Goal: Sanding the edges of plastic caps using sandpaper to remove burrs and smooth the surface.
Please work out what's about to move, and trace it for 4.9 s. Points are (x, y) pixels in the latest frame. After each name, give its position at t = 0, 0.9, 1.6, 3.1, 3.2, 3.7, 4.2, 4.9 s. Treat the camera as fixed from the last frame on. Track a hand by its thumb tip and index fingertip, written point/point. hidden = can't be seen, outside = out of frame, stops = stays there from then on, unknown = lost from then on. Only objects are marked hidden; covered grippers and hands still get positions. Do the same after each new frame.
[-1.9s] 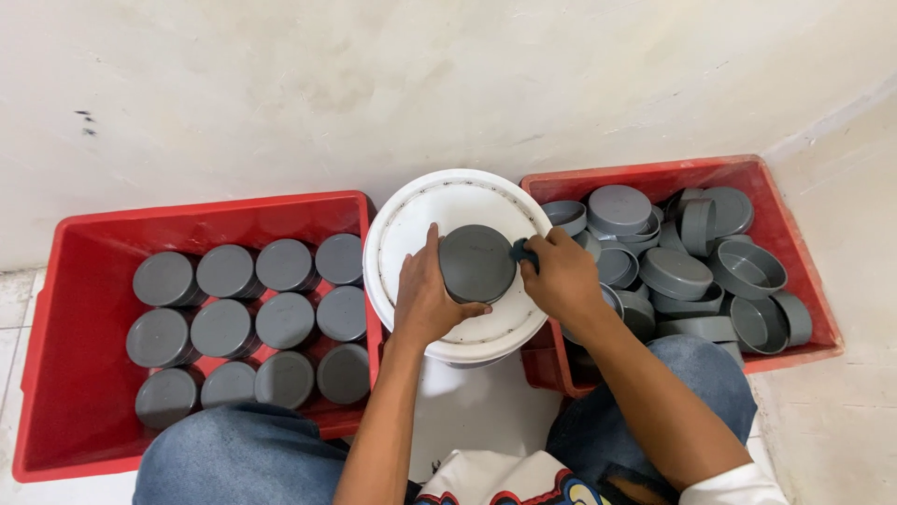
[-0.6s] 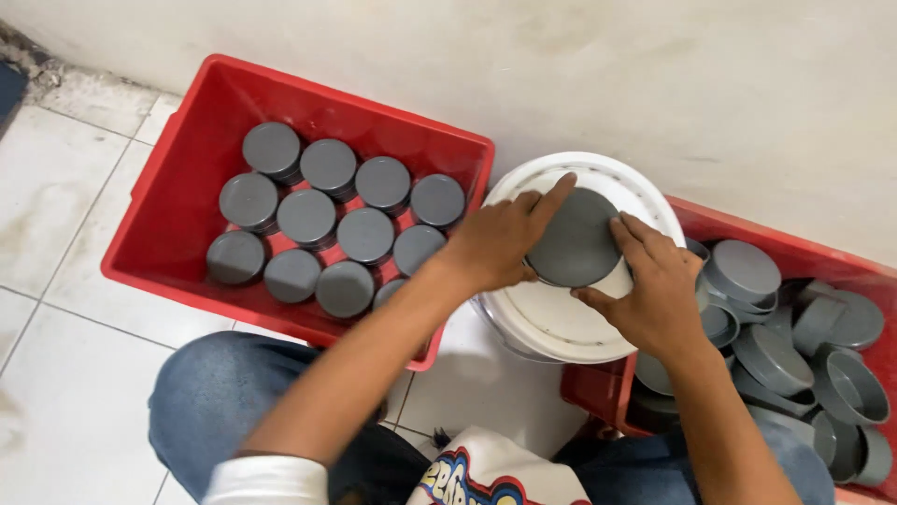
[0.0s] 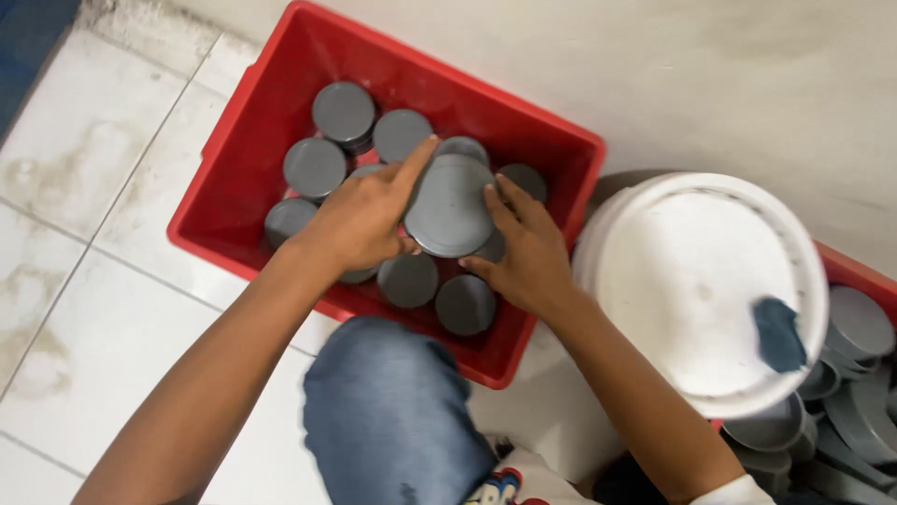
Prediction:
gray plastic cap: (450, 205) (343, 247) (349, 244) (381, 274) stops
left hand: (414, 251)/(431, 139) (329, 265)/(324, 242) (335, 251)/(340, 251) (660, 282)/(765, 171) (707, 307)/(829, 203) (877, 414)/outside (774, 454)/(852, 381) (854, 474)/outside
right hand: (466, 260)/(490, 184) (369, 281)/(363, 235) (380, 282)/(372, 238) (691, 245)/(784, 181) (735, 271)/(843, 213) (895, 393)/outside (799, 443)/(851, 385) outside

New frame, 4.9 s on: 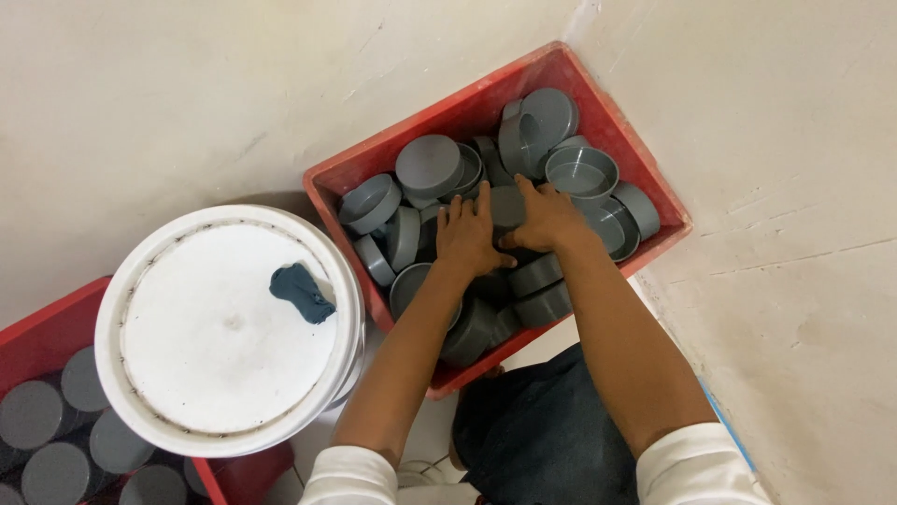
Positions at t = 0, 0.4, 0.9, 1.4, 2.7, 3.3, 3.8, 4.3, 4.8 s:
gray plastic cap: (505, 209) (505, 212) (483, 175) (311, 222) (188, 367) (171, 366) (171, 366) (171, 366) (187, 359)
dark blue sandpaper piece: (301, 292) (301, 292) (301, 292) (301, 292) (291, 291) (212, 364) (222, 363) (211, 360) (230, 320)
left hand: (513, 267)/(482, 183) (511, 244)/(475, 182) (490, 220)/(438, 143) (341, 282)/(233, 206) (209, 405)/(107, 367) (182, 371)/(213, 337) (224, 362)/(232, 353) (224, 367)/(236, 379) (217, 405)/(113, 342)
right hand: (513, 240)/(518, 175) (518, 233)/(530, 179) (486, 217)/(516, 134) (336, 284)/(342, 183) (298, 301)/(299, 277) (205, 375)/(181, 355) (217, 354)/(197, 349) (227, 383)/(196, 359) (251, 325)/(225, 314)

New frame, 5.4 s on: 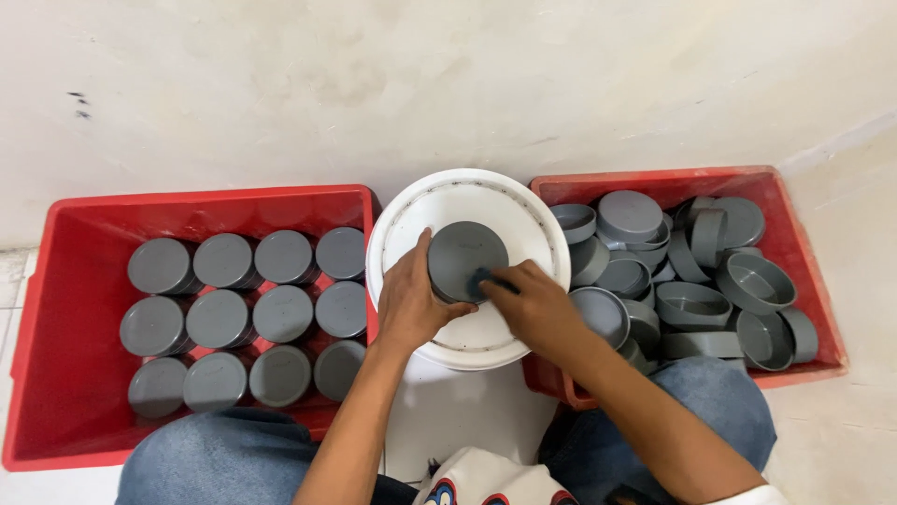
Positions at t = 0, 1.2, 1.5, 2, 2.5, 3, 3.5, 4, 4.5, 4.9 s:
dark blue sandpaper piece: (484, 282) (443, 257) (452, 281) (480, 224) (458, 229) (491, 254) (440, 264) (454, 236) (507, 263) (439, 259)
right hand: (493, 293)/(484, 289) (453, 264)/(441, 253) (463, 294)/(450, 287) (489, 235)/(480, 224) (462, 241)/(454, 234) (497, 265)/(488, 257) (449, 276)/(439, 267) (461, 246)/(453, 238) (514, 275)/(508, 271) (448, 271)/(438, 258)

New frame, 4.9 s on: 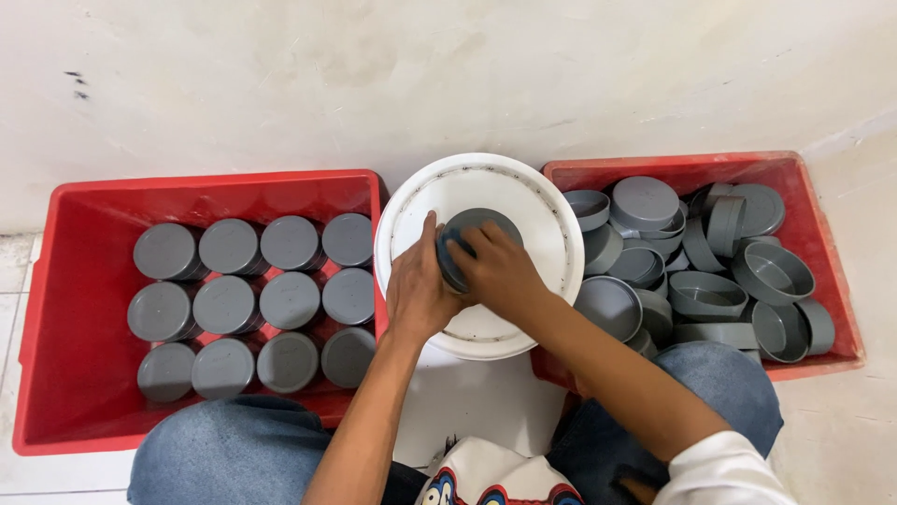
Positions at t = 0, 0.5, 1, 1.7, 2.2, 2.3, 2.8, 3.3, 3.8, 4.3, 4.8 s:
gray plastic cap: (479, 250) (481, 251) (480, 250) (481, 259) (491, 243) (490, 245) (482, 249) (490, 244) (494, 243) (489, 249) (498, 246)
dark blue sandpaper piece: (451, 248) (513, 248) (480, 268) (513, 240) (530, 262) (531, 257) (499, 226) (525, 216) (536, 217) (506, 228) (540, 223)
left hand: (483, 293)/(432, 214) (486, 299)/(434, 213) (481, 302)/(467, 228) (487, 262)/(466, 244) (479, 260)/(470, 221) (481, 263)/(472, 224) (489, 267)/(465, 222) (485, 258)/(469, 219) (479, 259)/(469, 228) (497, 261)/(479, 222) (491, 262)/(475, 228)
right hand: (461, 260)/(450, 248) (516, 264)/(513, 256) (487, 280)/(483, 277) (521, 252)/(509, 247) (530, 247)/(522, 236) (535, 245)/(530, 230) (515, 238)/(506, 223) (539, 224)/(527, 209) (547, 220)/(543, 203) (528, 238)/(504, 232) (554, 227)/(547, 212)

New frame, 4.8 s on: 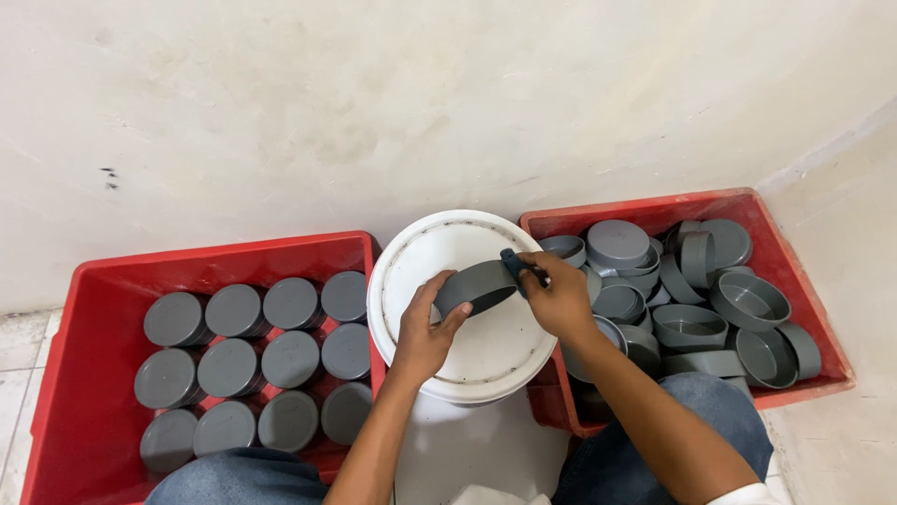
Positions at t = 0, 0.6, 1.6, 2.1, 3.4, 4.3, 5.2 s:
dark blue sandpaper piece: (514, 265) (520, 260) (494, 261) (519, 265) hidden hidden hidden
left hand: (470, 304)/(454, 274) (472, 313)/(460, 279) (486, 323)/(469, 286) (454, 300)/(438, 284) (488, 344)/(433, 265) stops
right hand: (526, 268)/(520, 255) (533, 264)/(525, 247) (512, 272)/(492, 270) (527, 269)/(515, 256) (473, 296)/(464, 291) (496, 304)/(498, 305) (468, 277)/(470, 270)

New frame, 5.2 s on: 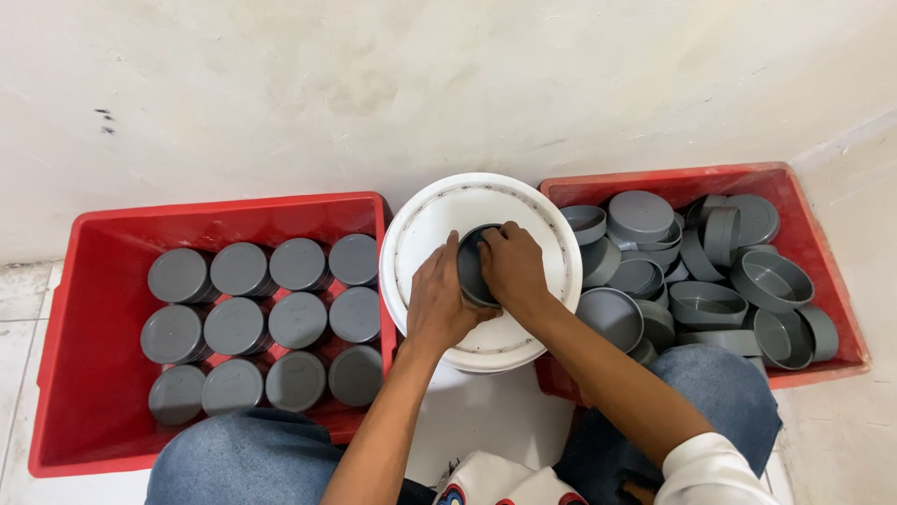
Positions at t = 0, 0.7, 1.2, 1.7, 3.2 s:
dark blue sandpaper piece: hidden (485, 281) (484, 280) (484, 280) (549, 253)
left hand: (500, 312)/(452, 232) (497, 315)/(454, 235) (500, 313)/(460, 237) (496, 314)/(457, 234) (487, 302)/(429, 228)
right hand: (485, 245)/(486, 238) (480, 293)/(465, 283) (508, 260)/(503, 250) (483, 288)/(478, 289) (536, 273)/(528, 239)

